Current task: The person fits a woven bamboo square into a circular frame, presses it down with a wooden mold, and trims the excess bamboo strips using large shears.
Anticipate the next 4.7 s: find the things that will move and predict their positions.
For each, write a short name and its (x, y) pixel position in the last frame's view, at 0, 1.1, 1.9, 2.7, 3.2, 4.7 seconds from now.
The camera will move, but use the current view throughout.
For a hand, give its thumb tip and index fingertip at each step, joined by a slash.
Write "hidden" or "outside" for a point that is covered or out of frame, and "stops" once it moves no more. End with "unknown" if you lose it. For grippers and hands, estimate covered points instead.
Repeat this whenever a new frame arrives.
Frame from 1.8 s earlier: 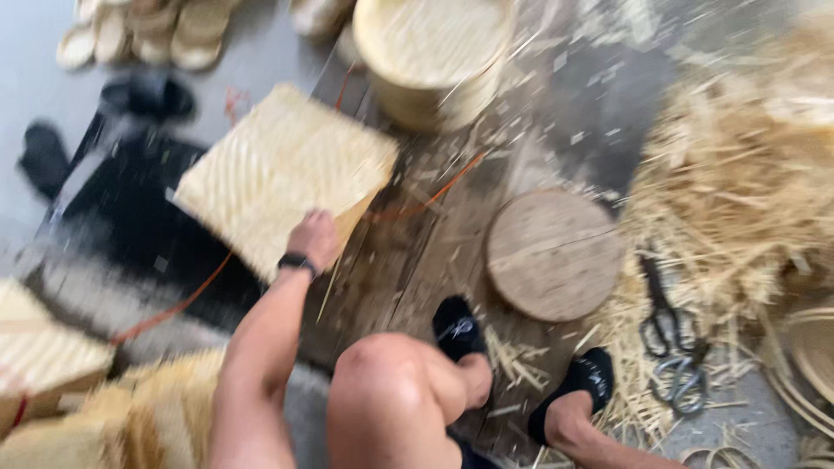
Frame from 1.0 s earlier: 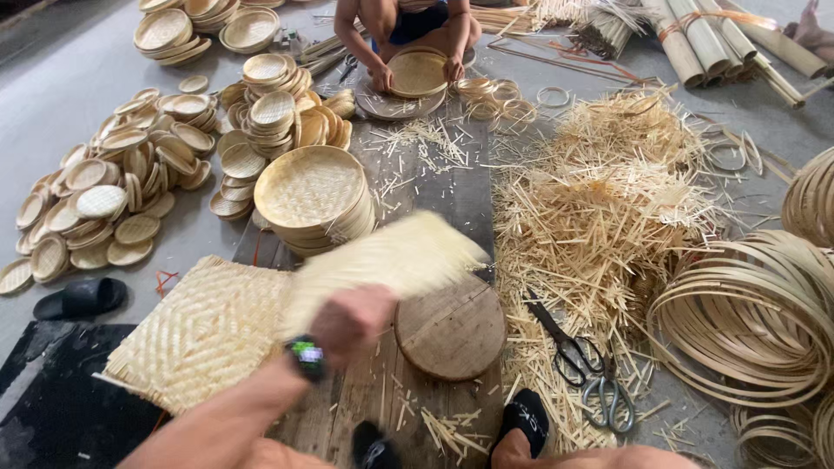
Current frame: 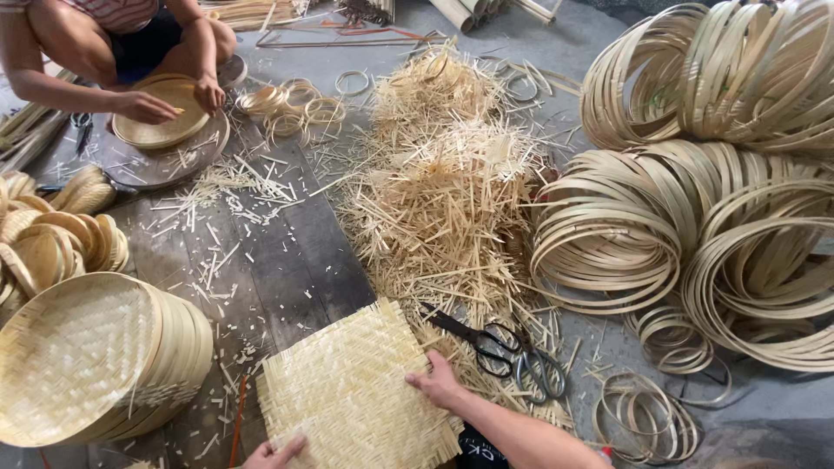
left hand: (308, 431)/(309, 432) (300, 427)/(287, 438) (320, 434)/(310, 440) (308, 437)/(253, 430) (378, 464)/(333, 413) (234, 379)/(269, 378)
right hand: (407, 376)/(429, 350) (367, 433)/(353, 394) (377, 435)/(363, 397) (370, 444)/(355, 402) (533, 338)/(537, 329) (464, 255)/(452, 276)

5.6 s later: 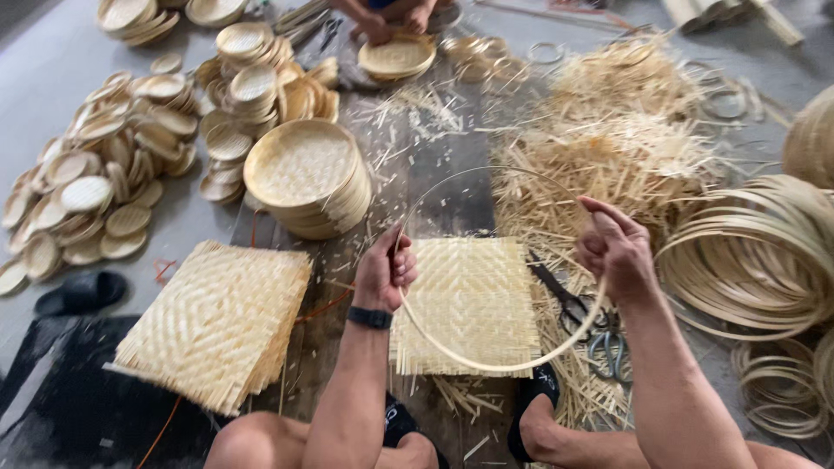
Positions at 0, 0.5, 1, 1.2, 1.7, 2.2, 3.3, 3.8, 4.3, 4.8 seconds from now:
thin bamboo hoop: (500, 270) (490, 268) (481, 255) (488, 259) (471, 298) (450, 316) (456, 319) (454, 319) (463, 312) (458, 319)
left hand: (395, 223)/(403, 242) (387, 236)/(398, 253) (376, 254)/(386, 275) (379, 258)/(387, 279) (380, 275)/(385, 294) (390, 330)/(385, 320) (397, 328)/(392, 321) (396, 331)/(389, 327) (445, 269)/(449, 269) (453, 265)/(445, 280)
right hand: (598, 215)/(581, 203) (585, 227)/(587, 265) (579, 239)/(568, 265) (586, 238)/(579, 269) (538, 250)/(532, 270) (507, 315)/(510, 301) (510, 319)/(514, 318) (501, 318)/(512, 309) (440, 381)/(438, 339) (465, 269)/(464, 269)

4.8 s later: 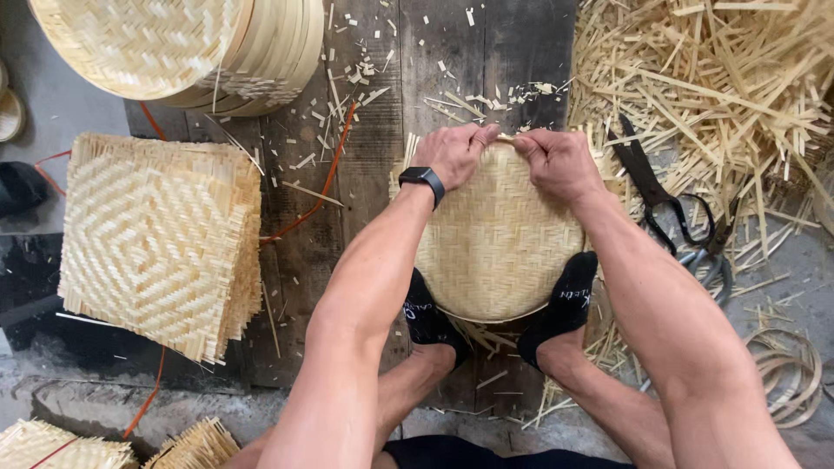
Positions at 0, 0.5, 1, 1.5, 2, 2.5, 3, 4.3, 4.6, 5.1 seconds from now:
woven bamboo square mat: (493, 224) (491, 220) (492, 225) (484, 222) (479, 199) (465, 212) (491, 247) (474, 224) stops
thin bamboo hoop: (493, 228) (492, 223) (493, 227) (484, 223) (479, 204) (464, 218) (495, 221) (475, 229) stops
round wooden mold: hidden hidden hidden hidden hidden hidden (491, 198) (475, 229) stops
large black shears: (654, 193) (654, 193) (654, 193) (654, 193) (654, 193) (654, 193) (654, 193) (620, 212) (610, 236) (588, 217)
left hand: (495, 128)/(481, 145) (503, 123)/(474, 147) (502, 127)/(471, 152) (421, 148)/(416, 180) (365, 163)/(373, 179) (365, 200)/(374, 209) (330, 181)/(391, 170) (529, 247)/(508, 194) (526, 247)/(507, 193) (517, 259)/(518, 200)
right hand: (517, 138)/(516, 133) (562, 156)/(556, 189) (533, 131)/(539, 150) (529, 129)/(531, 153) (628, 175)/(648, 168) (557, 266)/(564, 258) (662, 195)/(608, 180) (608, 256)/(614, 246) (601, 258)/(627, 252) (599, 243)/(622, 224)

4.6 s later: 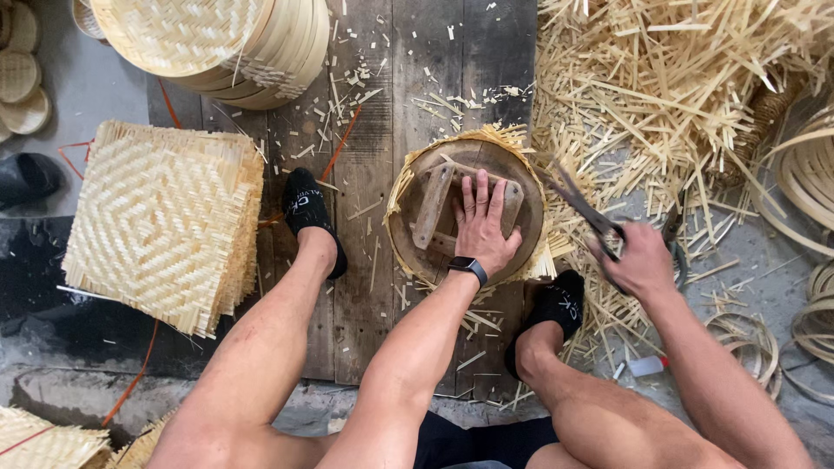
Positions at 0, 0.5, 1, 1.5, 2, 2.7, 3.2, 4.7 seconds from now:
woven bamboo square mat: (469, 211) (471, 212) (475, 215) (469, 216) (464, 199) (456, 213) (447, 211) (466, 202)
thin bamboo hoop: (469, 214) (471, 214) (475, 215) (469, 216) (464, 199) (456, 213) (447, 211) (466, 202)
round wooden mold: (469, 212) (470, 212) (476, 213) (469, 216) (464, 199) (456, 211) (448, 211) (466, 202)
large black shears: (596, 221) (575, 206) (563, 188) (539, 181) (545, 160) (555, 186) (557, 187) (566, 186)
left hand: (517, 232)/(499, 178) (509, 242)/(509, 185) (499, 256)/(523, 202) (480, 266)/(517, 222) (510, 237)/(482, 187) (473, 268)/(478, 207) (442, 270)/(470, 220) (488, 244)/(503, 184)
right hand: (588, 243)/(613, 239) (587, 231)/(608, 214) (575, 213)/(602, 209) (569, 213)/(586, 206) (575, 189)/(589, 171) (581, 203)/(586, 207) (577, 202)/(586, 203) (581, 200)/(601, 197)

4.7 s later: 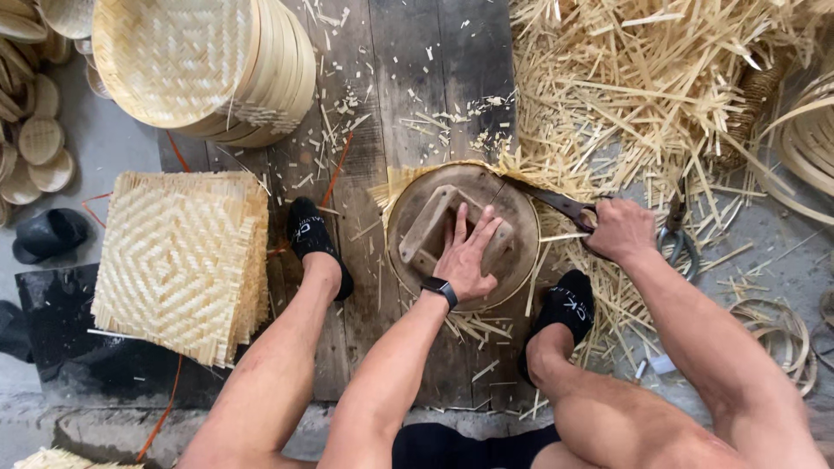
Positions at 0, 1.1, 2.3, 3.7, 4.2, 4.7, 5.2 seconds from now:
woven bamboo square mat: (463, 236) (464, 235) (482, 235) (471, 240) (470, 247) stops
thin bamboo hoop: (463, 236) (464, 236) (482, 235) (471, 241) (470, 247) stops
round wooden mold: (463, 236) (462, 237) (472, 241) (465, 246) (464, 256) (465, 251) (469, 247)
large black shears: (568, 207) (545, 201) (546, 195) (605, 163) (627, 184) stops
left hand: (490, 276)/(498, 216) (515, 243)/(459, 210) (495, 291)/(488, 227) (469, 280)/(476, 260) (510, 188)/(499, 181) (427, 192)/(410, 201) (410, 206)/(404, 205)
right hand: (585, 220)/(606, 215) (577, 220)/(593, 229) (572, 210)/(594, 206) (622, 203)/(648, 194) (530, 237)/(535, 239) (533, 266)/(538, 267) (538, 266)/(543, 265)

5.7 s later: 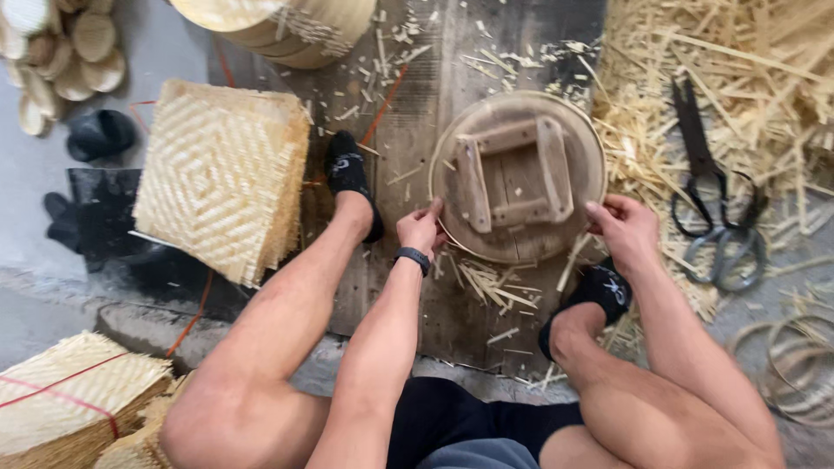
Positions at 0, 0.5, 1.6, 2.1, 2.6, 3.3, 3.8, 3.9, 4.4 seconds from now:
woven bamboo square mat: (517, 179) (521, 169) (481, 143) outside hidden hidden hidden hidden hidden
thin bamboo hoop: (517, 179) (521, 169) (481, 143) outside hidden hidden hidden hidden hidden
round wooden mold: (516, 177) (518, 169) (604, 245) (578, 221) (550, 201) (505, 160) stops
woven bamboo square mat: (215, 180) (215, 180) (215, 180) (215, 180) (212, 185) (178, 199) (185, 191) (187, 186) (71, 167)
left hand: (438, 204)/(439, 213) (465, 230)/(464, 239) (451, 207)/(460, 202) (452, 120)/(452, 86) (284, 229)/(234, 213) (209, 251)/(209, 248) (235, 231)/(233, 233) (236, 230)/(235, 231) (68, 256)/(67, 237)
right hand: (591, 205)/(594, 200) (583, 214)/(588, 224) (672, 255)/(637, 235) (653, 225)/(619, 197) (633, 225)/(616, 193) (582, 229)/(562, 241) (583, 230)/(568, 237) (584, 232)/(569, 238) (602, 217)/(583, 221)

